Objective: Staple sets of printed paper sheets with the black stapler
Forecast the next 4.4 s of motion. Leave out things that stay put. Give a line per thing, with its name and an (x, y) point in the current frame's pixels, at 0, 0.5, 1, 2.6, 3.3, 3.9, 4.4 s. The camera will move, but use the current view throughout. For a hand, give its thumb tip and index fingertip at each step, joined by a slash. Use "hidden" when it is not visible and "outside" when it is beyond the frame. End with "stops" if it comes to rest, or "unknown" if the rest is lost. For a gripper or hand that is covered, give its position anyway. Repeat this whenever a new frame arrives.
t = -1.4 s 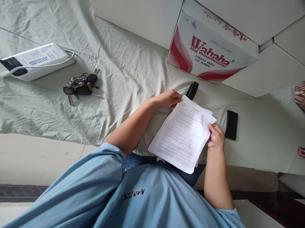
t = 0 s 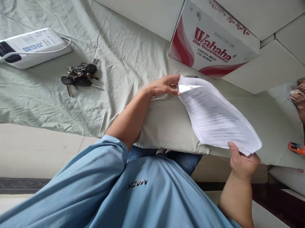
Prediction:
stack of printed paper sheets: (218, 117) (206, 121) (217, 116) (190, 128) stops
black stapler: (194, 85) (194, 85) (194, 85) (194, 85) (194, 85) (194, 85) (193, 93)
left hand: (183, 96)/(183, 88) (183, 102)/(180, 97) unknown

